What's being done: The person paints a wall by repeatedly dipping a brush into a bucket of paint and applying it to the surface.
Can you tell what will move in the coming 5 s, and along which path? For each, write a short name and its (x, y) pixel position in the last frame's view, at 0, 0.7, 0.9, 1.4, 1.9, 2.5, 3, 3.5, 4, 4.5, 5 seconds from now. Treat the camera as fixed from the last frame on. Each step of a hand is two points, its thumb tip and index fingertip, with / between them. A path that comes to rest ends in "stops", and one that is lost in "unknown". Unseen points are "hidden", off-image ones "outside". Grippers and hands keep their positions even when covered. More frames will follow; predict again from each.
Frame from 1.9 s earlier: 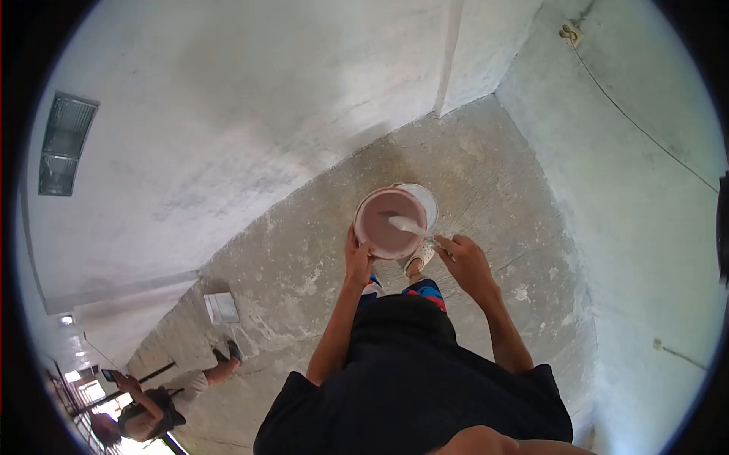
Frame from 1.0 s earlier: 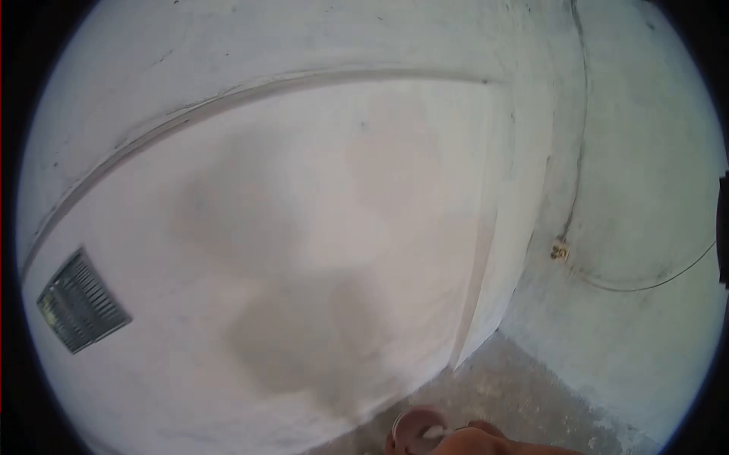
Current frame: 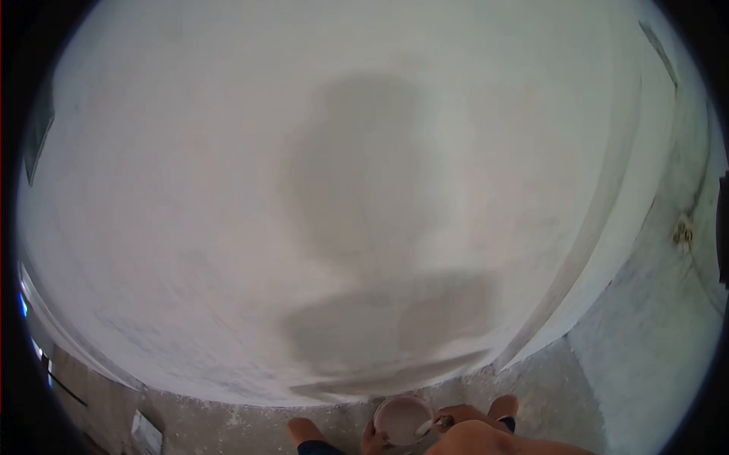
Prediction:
small pink paint bucket: (403, 421) (390, 425) (390, 420) (381, 416) (379, 412) (379, 410) (380, 413) (383, 411) (394, 408) stops
long-handled paintbrush: (432, 424) (428, 436) (431, 438) (426, 445) (417, 439) (405, 434) (409, 433) (409, 429) (425, 388) (487, 301) (412, 392)
left hand: (388, 420)/(381, 404) (376, 444)/(366, 424) (374, 442)/(364, 420) (365, 434)/(354, 412) (361, 428)/(356, 406) (361, 427)/(354, 406) (363, 428)/(354, 406) (367, 429)/(357, 408) (378, 425)/(369, 403) stops
right hand: (435, 430)/(435, 421) (435, 446)/(435, 438) (438, 445)/(439, 436) outside/(440, 448) (430, 450)/(426, 441) (421, 446)/(416, 438) (425, 446)/(418, 437) (431, 446)/(422, 434) (450, 407)/(435, 394) (517, 350)/(521, 323) (438, 414)/(419, 402)

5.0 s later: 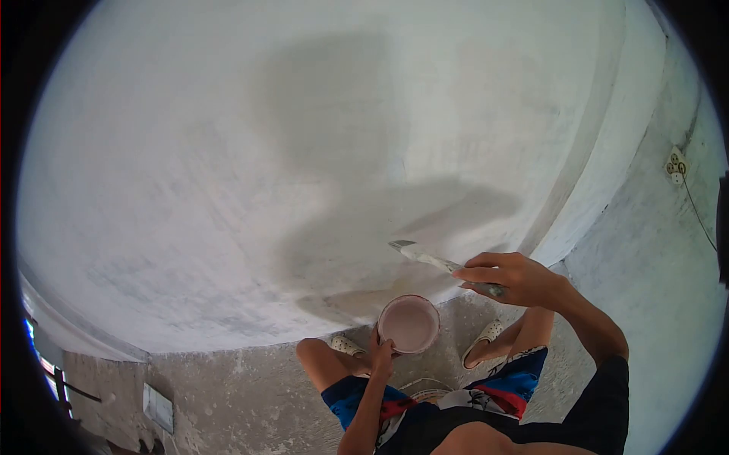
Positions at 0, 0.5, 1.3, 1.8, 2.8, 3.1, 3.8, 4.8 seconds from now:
small pink paint bucket: (409, 324) (414, 324) (413, 324) (415, 324) (413, 323) (415, 324) (413, 325) (371, 331)
long-handled paintbrush: (445, 266) (496, 140) (469, 176) (456, 253) (481, 189) (461, 196) (434, 289) (423, 284)
left hand: (393, 345)/(380, 322) (397, 342)/(385, 320) (397, 342)/(386, 321) (398, 343)/(389, 321) (397, 342)/(386, 321) (398, 341)/(387, 321) (397, 344)/(386, 324) (353, 351)/(345, 325)
right hand: (475, 293)/(456, 275) (531, 183)/(522, 150) (500, 242)/(486, 219) (486, 309)/(469, 283) (508, 239)/(502, 216) (493, 264)/(485, 248) (460, 325)/(443, 311) (457, 316)/(435, 302)

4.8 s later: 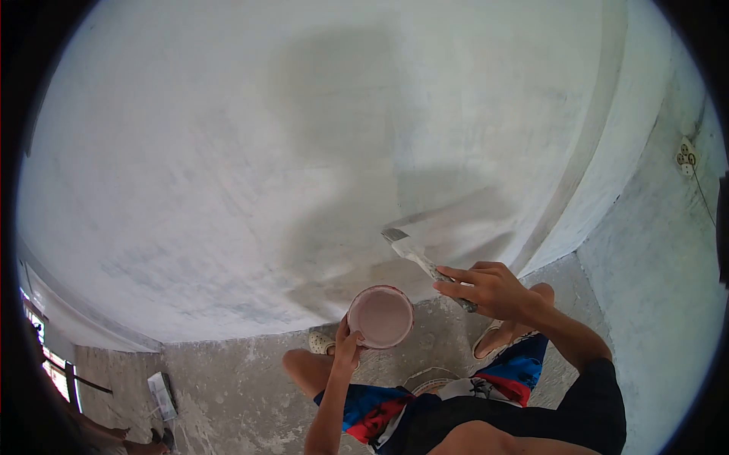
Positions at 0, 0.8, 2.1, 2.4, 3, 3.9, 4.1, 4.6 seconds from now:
long-handled paintbrush: (428, 267) (421, 168) (400, 328) (397, 329) (404, 315) (422, 297) (421, 299) (402, 291)
right hand: (461, 300)/(439, 285) (464, 234)/(448, 225) (432, 348)/(410, 346) (424, 349)/(406, 345) (429, 333)/(415, 324) (448, 304)/(444, 298) (445, 310)/(440, 302) (434, 308)/(420, 295)

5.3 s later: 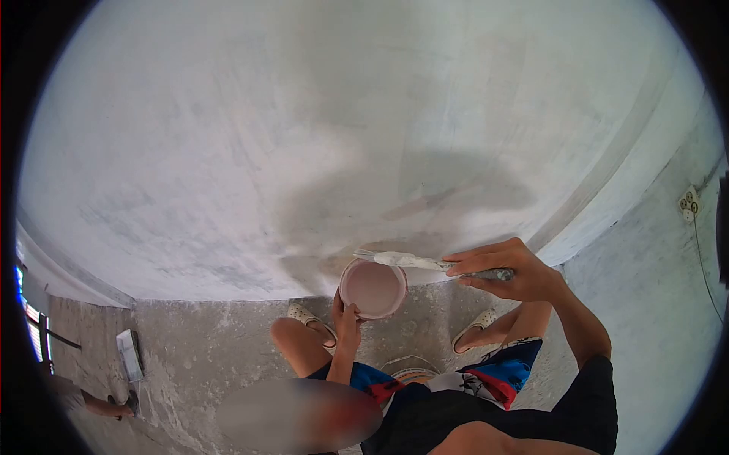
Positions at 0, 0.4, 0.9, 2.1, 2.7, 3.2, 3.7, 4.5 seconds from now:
long-handled paintbrush: (431, 264) (436, 254) (441, 210) (512, 68) (425, 221) (416, 276) (424, 189) (376, 177)
right hand: (468, 286)/(452, 271) (470, 276)/(454, 262) (480, 236)/(464, 220) (564, 119)/(553, 84) (459, 271)/(441, 263) (449, 318)/(431, 305) (470, 229)/(449, 213) (431, 239)/(411, 232)

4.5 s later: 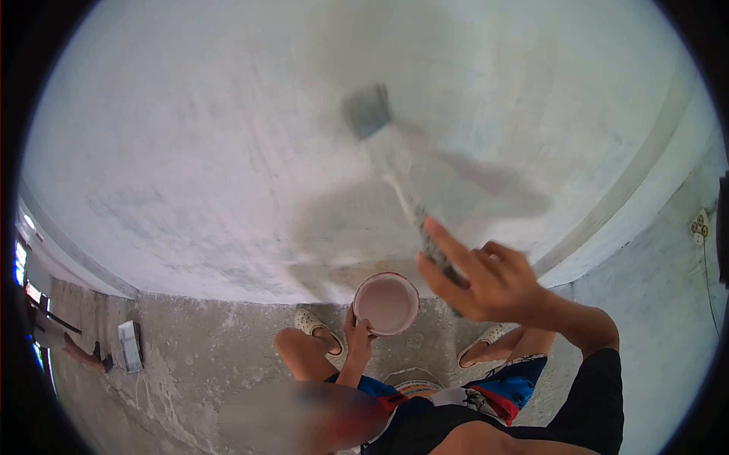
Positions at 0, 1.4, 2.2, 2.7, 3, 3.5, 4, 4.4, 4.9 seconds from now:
small pink paint bucket: (386, 304) (386, 306) (389, 306) (412, 307) (417, 307) (412, 303) (411, 303) (411, 302) (420, 302)
long-handled paintbrush: (404, 196) (410, 208) (435, 299) (435, 332) (433, 330) (432, 330) (431, 332) (458, 317) (495, 308)
left hand: (369, 325)/(359, 301) (369, 326)/(360, 302) (372, 324)/(363, 302) (391, 323)/(384, 297) (395, 319)/(388, 295) (390, 319)/(382, 293) (390, 320)/(381, 294) (390, 318)/(382, 293) (399, 317)/(394, 292)
right hand: (455, 262)/(437, 254) (459, 272)/(442, 270) (468, 345)/(445, 320) (457, 354)/(442, 348) (452, 353)/(439, 346) (454, 356)/(442, 349) (456, 356)/(441, 348) (485, 322)/(482, 318) (516, 322)/(515, 310)

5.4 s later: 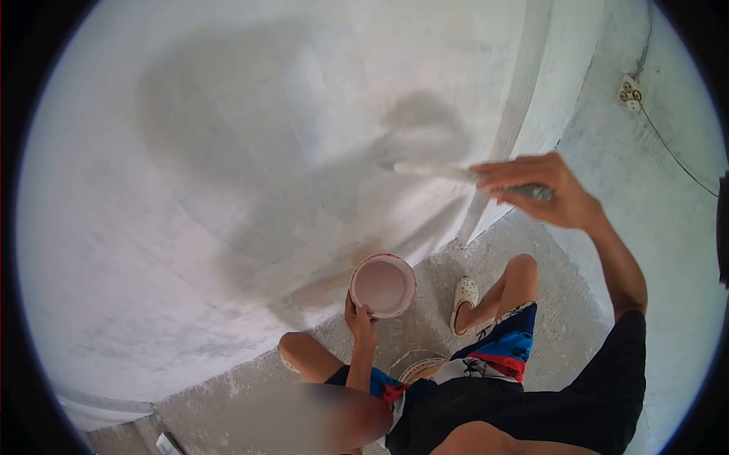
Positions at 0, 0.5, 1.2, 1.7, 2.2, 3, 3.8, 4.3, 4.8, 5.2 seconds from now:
small pink paint bucket: (383, 286) (380, 288) (374, 292) (375, 293) (376, 290) (374, 293) (374, 295) (366, 303) stops
long-handled paintbrush: (462, 175) (487, 42) (434, 239) (427, 208) (419, 188) (408, 250) (401, 278) (363, 240) (376, 280) (354, 268)
left hand: (369, 310)/(355, 287) (367, 312)/(351, 289) (363, 317)/(347, 295) (364, 318)/(346, 296) (365, 316)/(349, 293) (363, 316)/(348, 294) (363, 319)/(347, 298) (355, 326)/(336, 306) stops
right hand: (501, 200)/(483, 185) (543, 112)/(525, 86) (471, 298)/(451, 276) (466, 264)/(446, 247) (462, 256)/(446, 239) (443, 294)/(426, 278) (433, 310)/(415, 297) (412, 303)/(395, 293) (417, 319)/(394, 310) (398, 311)/(374, 300)

